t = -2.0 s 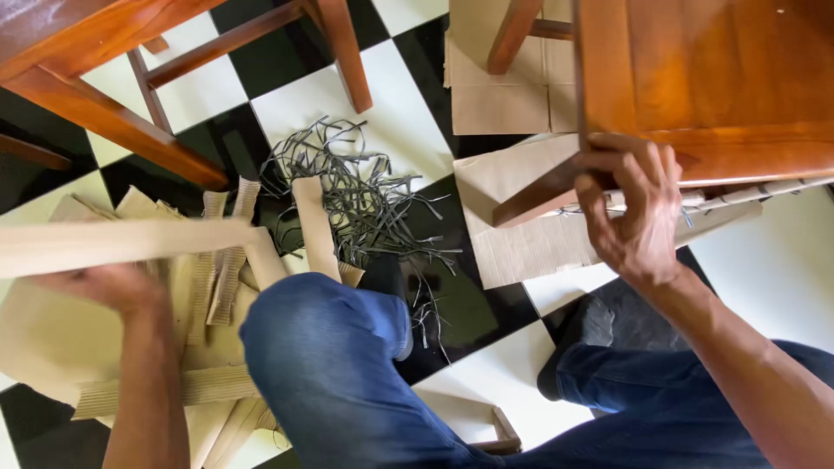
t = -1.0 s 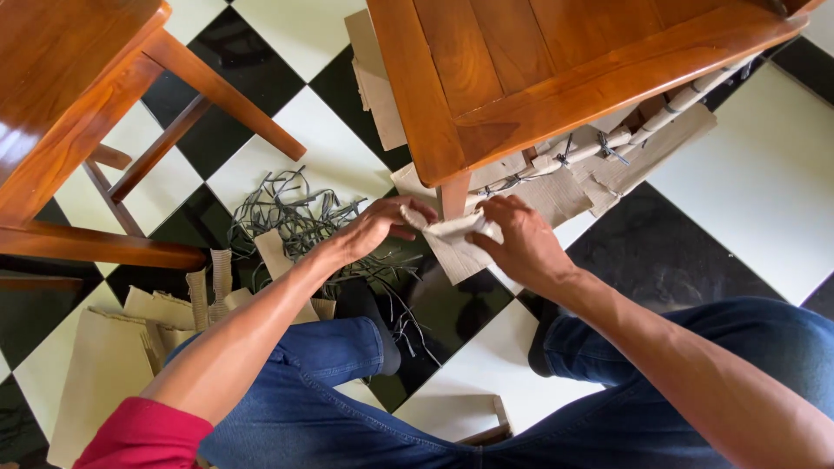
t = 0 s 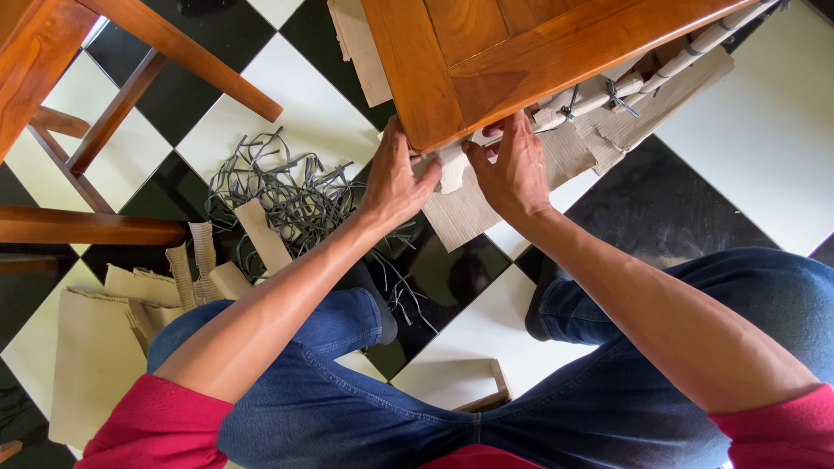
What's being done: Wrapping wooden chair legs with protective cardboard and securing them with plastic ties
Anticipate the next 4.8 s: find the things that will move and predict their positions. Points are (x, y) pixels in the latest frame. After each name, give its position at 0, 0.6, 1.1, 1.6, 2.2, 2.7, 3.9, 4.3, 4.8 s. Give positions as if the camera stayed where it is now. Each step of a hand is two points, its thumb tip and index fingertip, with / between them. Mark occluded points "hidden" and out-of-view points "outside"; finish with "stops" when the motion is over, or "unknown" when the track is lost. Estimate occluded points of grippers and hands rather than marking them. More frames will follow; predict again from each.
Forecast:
long corrugated cardboard strip: (452, 163) (450, 159) (449, 159) (446, 157) (444, 154) (443, 150) (416, 150) (431, 154) (429, 156)
left hand: (435, 152)/(417, 113) (452, 145)/(432, 118) (456, 143)/(432, 117) (455, 147)/(430, 116) (449, 140)/(417, 105) (457, 146)/(424, 110) (362, 197)/(354, 193) (347, 207)/(350, 203) (367, 226)/(363, 226)
right hand: (466, 143)/(489, 116) (460, 141)/(469, 128) (458, 142)/(470, 132) (452, 146)/(466, 142) (464, 131)/(471, 109) (445, 151)/(478, 102) (435, 149)/(454, 129) (451, 143)/(488, 117) (445, 149)/(484, 125)

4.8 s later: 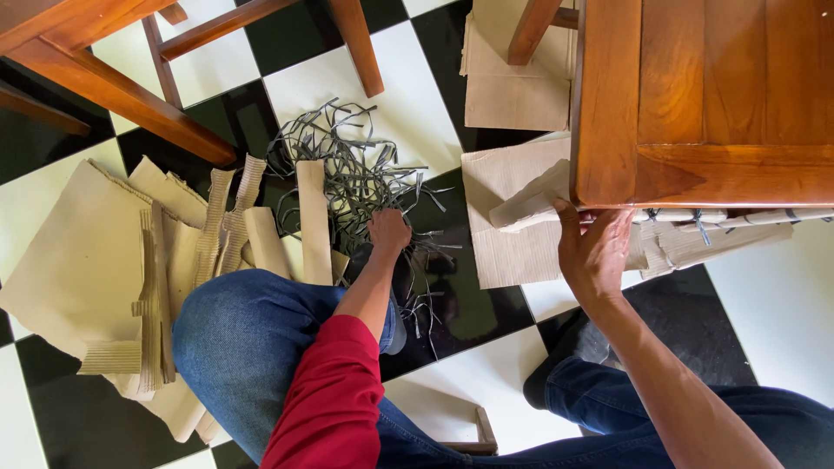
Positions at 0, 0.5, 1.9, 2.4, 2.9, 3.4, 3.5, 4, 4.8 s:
long corrugated cardboard strip: (538, 201) (543, 203) (597, 244) (592, 238) (596, 234) stops
dark grey plastic tie: hidden (409, 195) (539, 166) (534, 187) (551, 195) (599, 215) (592, 216) (580, 231) (548, 202)
left hand: (405, 226)/(400, 224) (407, 210)/(411, 210) (568, 214)/(546, 209) (572, 205)/(540, 200) (570, 201)/(549, 198) (552, 178)/(556, 160) (550, 172)/(555, 158) (566, 167)/(569, 183) (556, 165)/(545, 173)
right hand: (559, 201)/(607, 197) (559, 205)/(602, 209) (578, 216)/(603, 195) (573, 225)/(581, 219) (601, 218)/(593, 223) (639, 196)/(642, 191) (633, 191)/(638, 185) (626, 177)/(628, 170) (645, 215)/(652, 212)

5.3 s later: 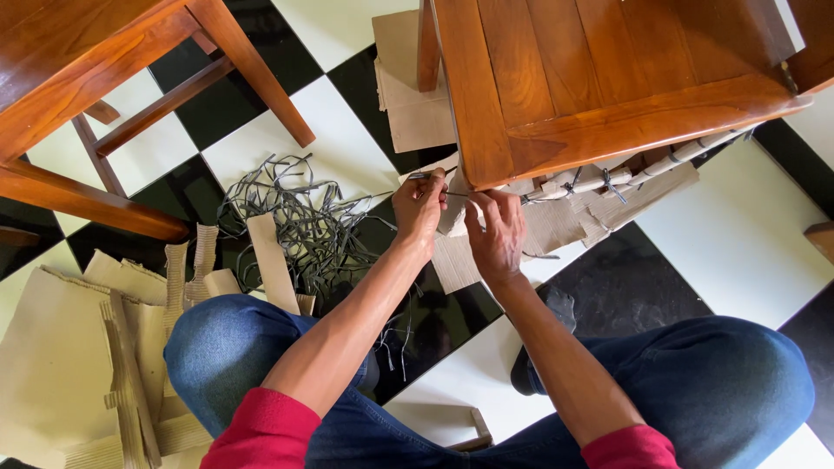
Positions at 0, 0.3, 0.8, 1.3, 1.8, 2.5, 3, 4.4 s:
long corrugated cardboard strip: (455, 208) (455, 207) (459, 216) (462, 214) (467, 206) (480, 190) (514, 190) (514, 190)
left hand: (441, 172)/(439, 182) (442, 175)/(441, 183) (437, 177)/(439, 180) (452, 195)/(453, 197) (456, 212)/(452, 216) (472, 218)/(465, 225) (451, 203)/(464, 190) (443, 175)/(440, 185)

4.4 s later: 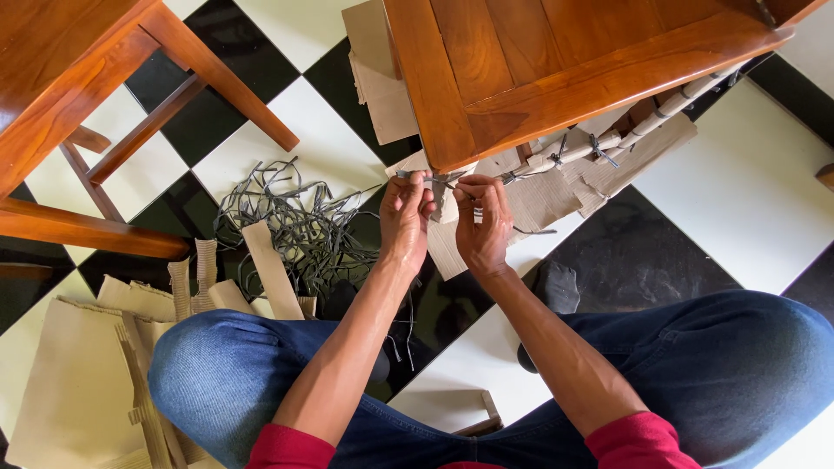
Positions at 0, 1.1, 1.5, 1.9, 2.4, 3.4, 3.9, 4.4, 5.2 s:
dark grey plastic tie: (440, 180) (448, 177) (451, 176) (455, 175) (458, 188) (454, 176) stops
left hand: (417, 170)/(416, 180) (408, 153)/(413, 164) (426, 160)/(428, 166) (449, 175)/(437, 180) (450, 185)/(448, 183) (447, 174)/(443, 176) (450, 174)/(446, 179) (448, 181)/(443, 180) (449, 182)/(446, 189)
right hand: (454, 186)/(456, 190) (467, 181)/(464, 192) (473, 174)/(460, 186) (473, 180)/(460, 185) (450, 195)/(441, 202) (452, 191)/(453, 192) (451, 182)/(451, 184) (455, 181)/(454, 181) (456, 180)/(458, 180)

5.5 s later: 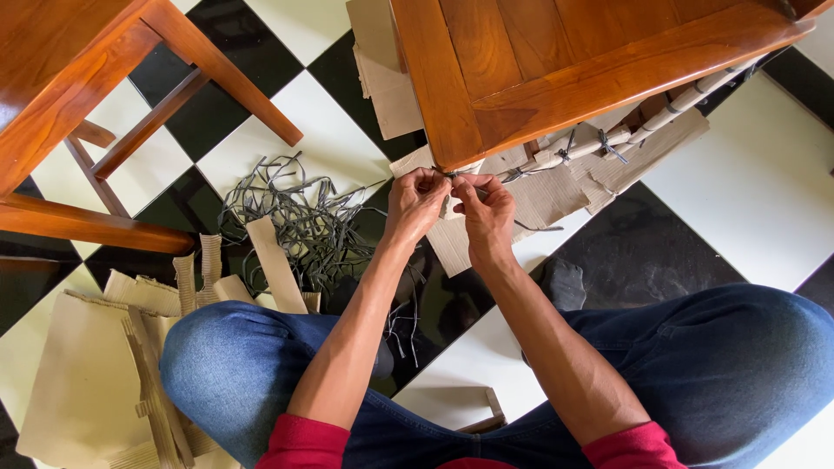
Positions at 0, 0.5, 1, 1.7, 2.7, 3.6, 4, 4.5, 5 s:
left hand: (448, 185)/(445, 189) (449, 189)/(446, 197) (454, 185)/(447, 184) (449, 185)/(443, 183) (455, 185)/(445, 177) (451, 177)/(447, 178) (438, 168)/(433, 169) (446, 173)/(437, 169) (446, 174)/(446, 171)
right hand: (456, 179)/(458, 180) (457, 182)/(469, 176) (459, 178)/(469, 176) (457, 176)/(465, 175) (473, 189)/(472, 190) (453, 186)/(458, 185) (463, 182)/(454, 194) (469, 174)/(460, 183) (455, 189)/(445, 196)

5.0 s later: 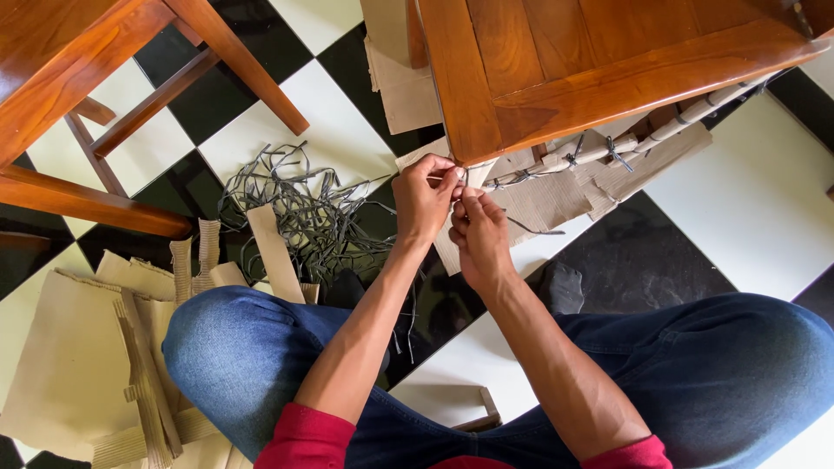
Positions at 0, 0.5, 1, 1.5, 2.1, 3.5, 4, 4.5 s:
dark grey plastic tie: (525, 228) (525, 228) (525, 228) (525, 228) (525, 228) (523, 219) (546, 210) hidden
left hand: (460, 173)/(459, 170) (463, 174)/(456, 171) (464, 177)/(459, 174) (462, 174)/(454, 173) (462, 176)/(455, 175) (432, 201)/(431, 195) (433, 198)/(433, 190) (448, 150)/(459, 119)
right hand: (469, 189)/(458, 195) (462, 186)/(456, 197) (471, 179)/(463, 195) (472, 178)/(463, 179) (475, 177)/(462, 182) (509, 241)/(514, 237) (523, 228)/(526, 227) (504, 154)/(506, 148)

